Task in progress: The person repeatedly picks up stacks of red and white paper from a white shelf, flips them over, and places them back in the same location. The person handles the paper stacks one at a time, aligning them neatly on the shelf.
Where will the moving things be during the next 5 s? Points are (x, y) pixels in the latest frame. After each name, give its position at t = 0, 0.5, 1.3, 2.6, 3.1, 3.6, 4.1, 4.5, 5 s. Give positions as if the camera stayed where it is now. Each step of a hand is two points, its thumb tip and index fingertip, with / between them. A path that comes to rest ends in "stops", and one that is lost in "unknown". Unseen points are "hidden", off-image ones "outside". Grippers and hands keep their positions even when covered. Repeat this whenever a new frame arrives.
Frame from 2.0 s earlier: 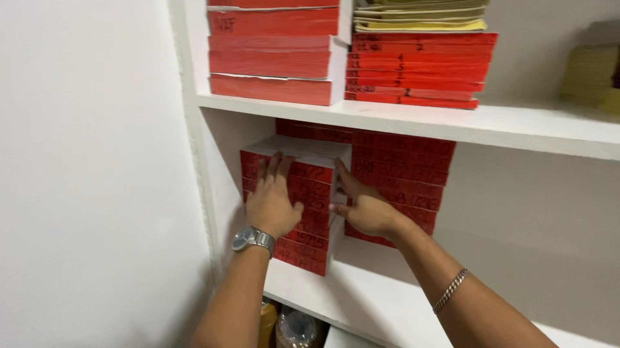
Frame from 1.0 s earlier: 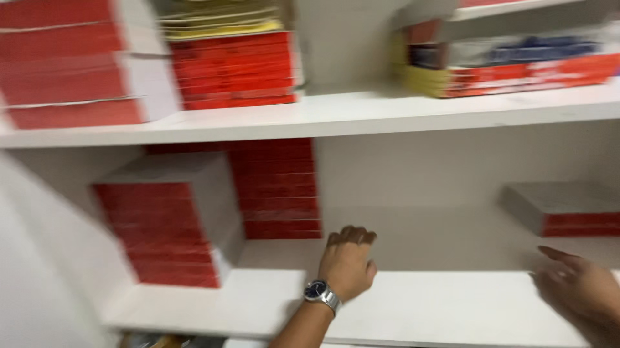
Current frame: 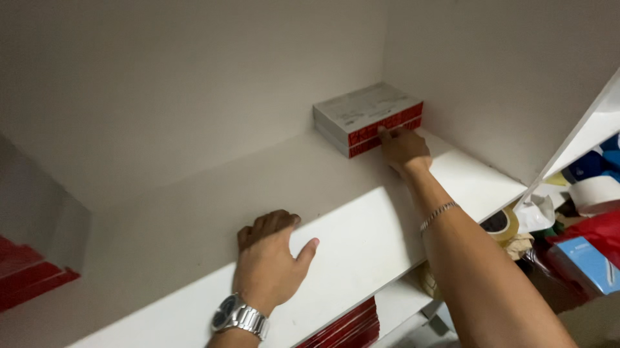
thick red-spined paper pad: (368, 111) (368, 112) (369, 104) outside outside outside (162, 347) (187, 344) outside
left hand: (314, 241)/(298, 222) (316, 243)/(299, 222) (344, 130)/(344, 112) outside/(99, 322) outside/(109, 329) outside/(107, 329) outside/(111, 337) (118, 341)/(121, 337) outside
right hand: (380, 126)/(381, 144) (372, 131)/(386, 140) (366, 122)/(382, 137) (130, 323)/(208, 244) (157, 299)/(197, 262) (179, 278)/(200, 295) (181, 302)/(214, 304) (212, 304)/(221, 267) (149, 344)/(148, 325)

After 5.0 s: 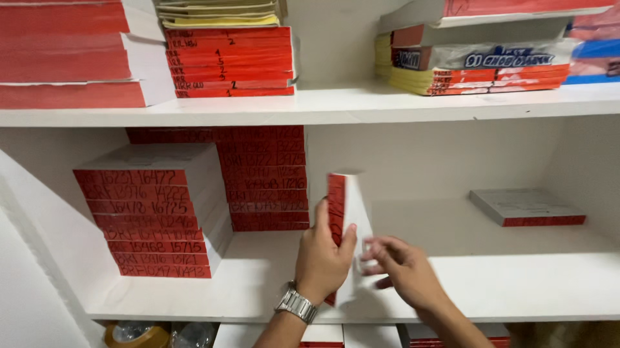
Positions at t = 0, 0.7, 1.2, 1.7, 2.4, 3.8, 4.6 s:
thick red-spined paper pad: (347, 224) (350, 245) (291, 216) (198, 166) (159, 151) (137, 155) (131, 160)
left hand: (353, 227)/(333, 201) (319, 274)/(271, 237) (281, 238)/(264, 215) (198, 160)/(159, 174) (155, 187)/(125, 171) (158, 208)/(132, 163) (378, 256)/(390, 231)
right hand: (375, 245)/(364, 244) (407, 251)/(379, 219) (339, 222)/(323, 195) (237, 174)/(236, 177) (184, 157)/(212, 146) (176, 204)/(182, 149) (484, 236)/(486, 216)

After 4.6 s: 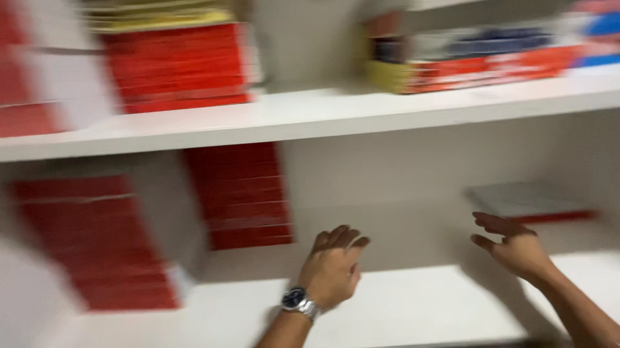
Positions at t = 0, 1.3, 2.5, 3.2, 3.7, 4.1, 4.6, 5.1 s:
thick red-spined paper pad: (531, 203) (524, 192) (423, 252) (194, 186) (91, 162) (43, 168) (16, 168) (34, 168)
left hand: (357, 268)/(369, 240) (501, 216)/(501, 201) (366, 267)/(378, 256) (118, 231)/(82, 203) (115, 227)/(77, 185) (107, 216)/(75, 173) (86, 220)/(75, 156) (97, 219)/(72, 159)
right hand: (472, 237)/(474, 214) (547, 239)/(552, 230) (463, 269)/(445, 247) (262, 184)/(255, 178) (163, 155)/(160, 135) (131, 144)/(165, 147) (88, 161)/(133, 153) (122, 207)/(131, 168)

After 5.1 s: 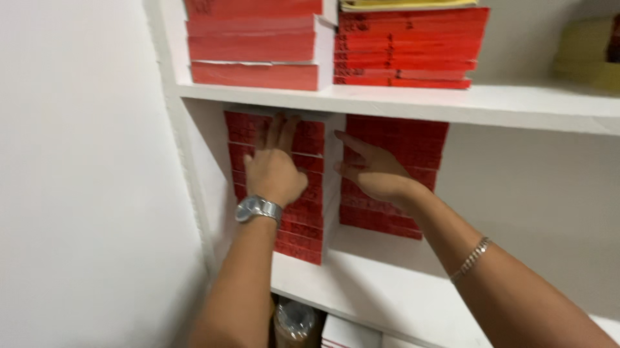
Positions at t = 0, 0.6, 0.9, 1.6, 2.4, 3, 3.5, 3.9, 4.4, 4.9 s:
thick red-spined paper pad: (281, 120) (266, 122) stops
left hand: (298, 172)/(293, 118) (351, 259)/(338, 217) (446, 320)/(440, 282) (486, 338)/(459, 305) (494, 344)/(463, 308) outside/(476, 318) outside outside outside outside
right hand: (336, 167)/(338, 135) (523, 301)/(510, 267) outside/(557, 333) outside/(567, 340) outside outside outside outside outside outside

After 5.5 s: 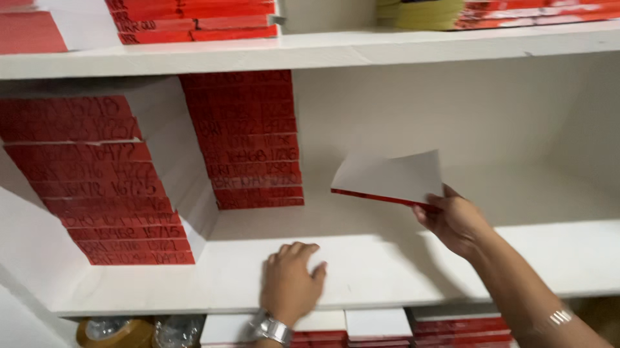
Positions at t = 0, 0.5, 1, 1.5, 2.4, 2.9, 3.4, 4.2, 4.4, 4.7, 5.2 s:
thin white pad with red spine: (389, 180) (344, 180) (335, 183) (337, 181) (356, 193) stops
thin white pad with red spine: (453, 312) (453, 312) (453, 312) (453, 312) (453, 312) (453, 312) (504, 329) outside outside (478, 268) (362, 170)
left hand: (324, 265)/(318, 248) (326, 265)/(320, 256) (321, 264)/(316, 255) (318, 261)/(315, 254) outside outside/(410, 314) outside/(417, 324) outside outside/(495, 344) (395, 273)/(383, 250) (345, 212)/(313, 183)
right hand: (428, 199)/(430, 188) (377, 188)/(371, 182) (357, 189)/(373, 181) (360, 201)/(374, 174) (552, 331)/(548, 328) (510, 342)/(530, 310) (509, 310)/(525, 314) outside outside (526, 293)/(509, 272) (393, 187)/(390, 176)

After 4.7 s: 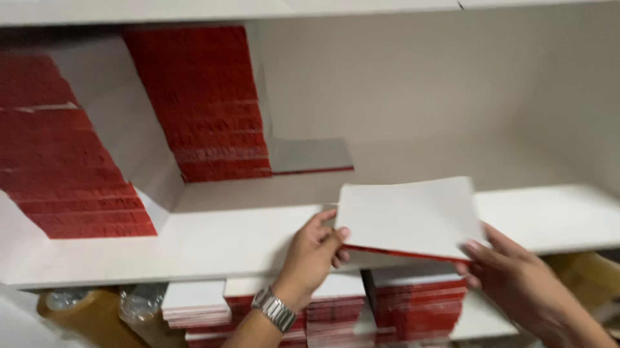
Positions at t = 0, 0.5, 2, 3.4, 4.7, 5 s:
thin white pad with red spine: (409, 218) (323, 137) (311, 144) (321, 153) stops
thin white pad with red spine: (415, 276) (415, 276) (415, 276) (415, 276) (463, 302) (567, 344)
left hand: (347, 231)/(340, 212) (309, 179)/(278, 150) (319, 175)/(305, 162) (428, 318)/(384, 275) (407, 312)/(407, 306) (457, 337)/(454, 307)
right hand: (467, 247)/(455, 229) (358, 154)/(357, 144) (340, 161)/(343, 155) (479, 299)/(489, 270) (498, 308)/(500, 318) outside

